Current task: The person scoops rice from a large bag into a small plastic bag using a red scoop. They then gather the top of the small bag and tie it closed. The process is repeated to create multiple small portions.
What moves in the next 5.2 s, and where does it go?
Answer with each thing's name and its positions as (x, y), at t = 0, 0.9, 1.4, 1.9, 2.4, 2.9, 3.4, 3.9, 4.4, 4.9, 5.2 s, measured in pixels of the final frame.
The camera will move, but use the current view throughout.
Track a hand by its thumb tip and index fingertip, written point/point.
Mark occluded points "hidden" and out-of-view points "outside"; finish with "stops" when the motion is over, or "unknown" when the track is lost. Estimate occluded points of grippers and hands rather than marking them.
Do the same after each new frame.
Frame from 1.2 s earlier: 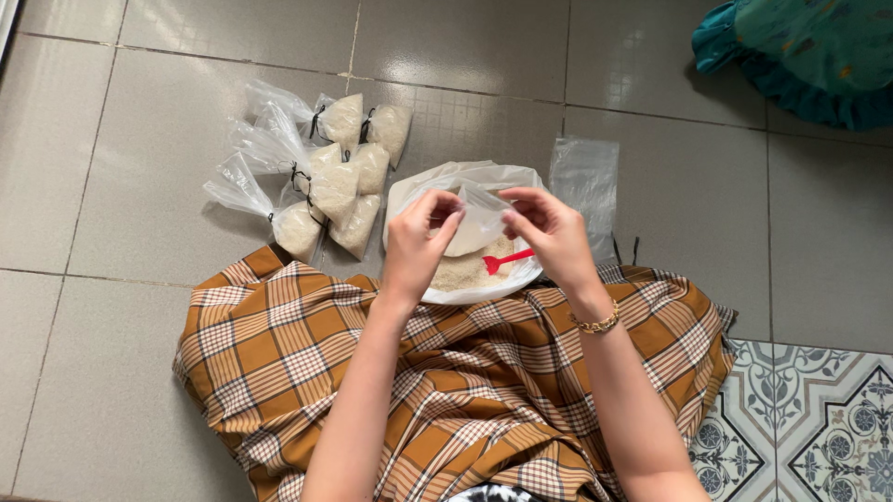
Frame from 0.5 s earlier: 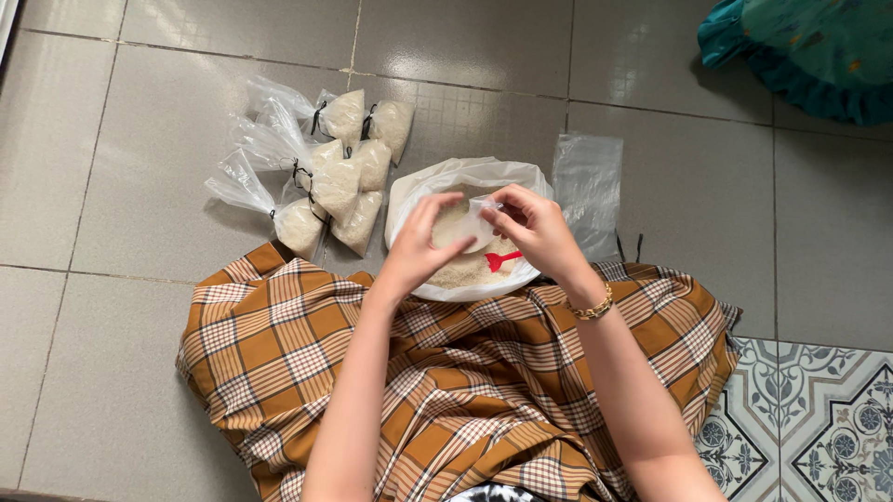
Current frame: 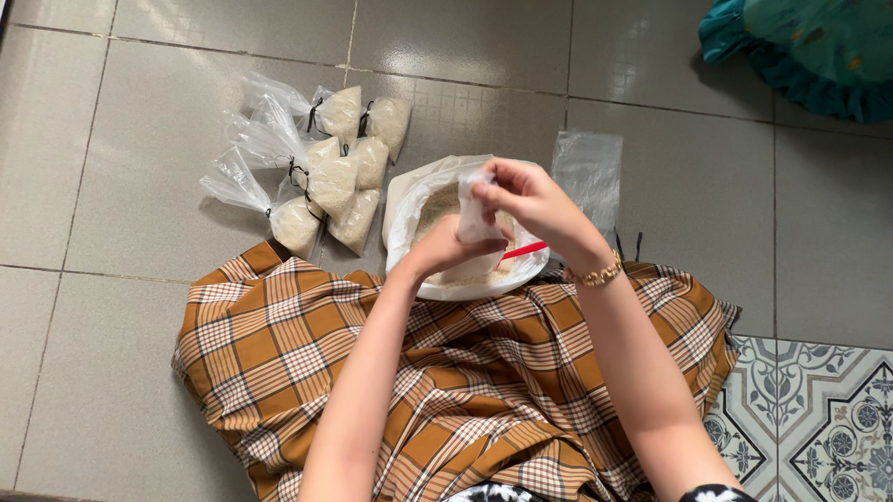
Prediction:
small clear plastic bag of rice: (476, 220) (443, 234) (439, 233) (461, 225) (464, 233) (449, 226) (464, 222) (463, 223) (447, 218) (465, 221) (467, 230)
left hand: (502, 246)/(496, 239) (443, 194)/(458, 223) (410, 188)/(430, 207) (442, 185)/(471, 204) (450, 186)/(477, 211) (421, 182)/(451, 188) (453, 186)/(492, 192) (449, 183)/(485, 191) (424, 179)/(459, 175) (453, 185)/(486, 188) (468, 194)/(496, 210)
right hand: (477, 191)/(471, 195) (510, 202)/(503, 193) (462, 277)/(467, 215) (487, 235)/(483, 216) (503, 218)/(477, 229) (457, 262)/(467, 207) (491, 228)/(487, 208) (510, 217)/(487, 219) (459, 267)/(466, 213) (492, 236)/(489, 210) (508, 221)/(480, 234)

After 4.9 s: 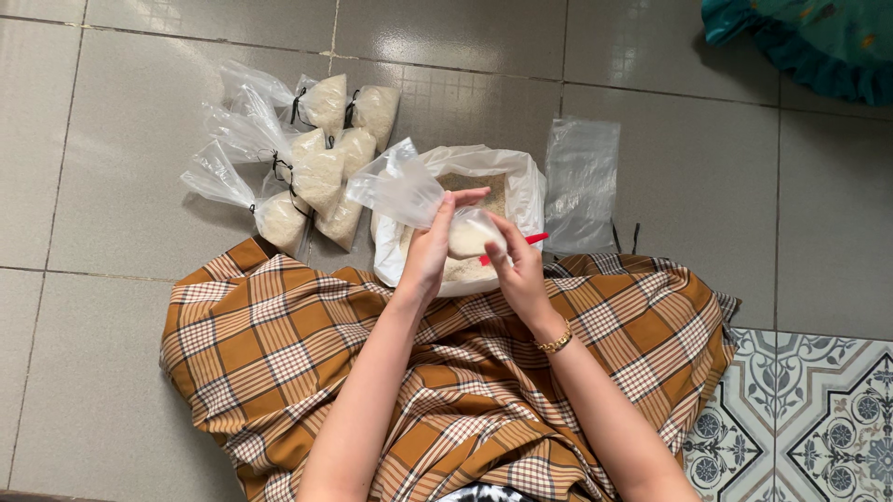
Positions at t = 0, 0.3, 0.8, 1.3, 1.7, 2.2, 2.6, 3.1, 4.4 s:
small clear plastic bag of rice: (459, 230) (462, 238) (437, 226) (453, 237) (462, 239) (446, 232) (454, 236) (463, 239) (470, 306)
left hand: (445, 193)/(481, 196) (461, 203)/(491, 218) (411, 191)/(444, 195) (439, 199)/(474, 209) (455, 200)/(487, 219) (425, 190)/(461, 194) (441, 194)/(476, 199) (457, 198)/(490, 215) (503, 275)/(502, 316)
right hand: (487, 245)/(485, 216) (505, 228)/(477, 239) (465, 266)/(481, 217) (471, 269)/(484, 215) (501, 232)/(478, 243) (459, 272)/(470, 219) (466, 271)/(477, 215) (506, 229)/(473, 239) (494, 214)/(482, 186)

